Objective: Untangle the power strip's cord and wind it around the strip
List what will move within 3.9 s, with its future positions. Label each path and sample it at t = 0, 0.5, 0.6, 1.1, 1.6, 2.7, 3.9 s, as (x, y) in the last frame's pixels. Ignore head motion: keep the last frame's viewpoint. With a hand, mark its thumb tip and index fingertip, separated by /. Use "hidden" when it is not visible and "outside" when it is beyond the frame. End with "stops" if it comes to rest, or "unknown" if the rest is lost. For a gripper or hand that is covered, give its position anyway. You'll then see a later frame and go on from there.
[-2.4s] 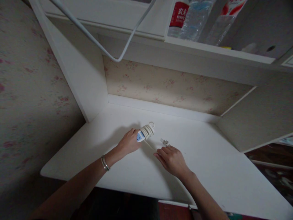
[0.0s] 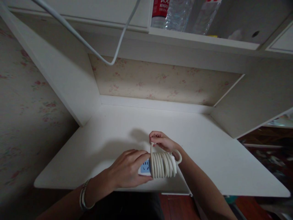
white power strip with cord: (154, 166) (148, 145) (147, 143) (155, 150) (185, 129) hidden (183, 124)
left hand: (150, 179)/(152, 159) (149, 155)/(141, 141) (148, 151)/(142, 138) (154, 162)/(152, 144) (140, 161)/(144, 158) (141, 160)/(144, 160) (140, 161)/(143, 162)
right hand: (151, 141)/(150, 140) (153, 148)/(149, 151) (153, 150)/(148, 152) (152, 149)/(151, 145) (183, 127)/(183, 127) unknown

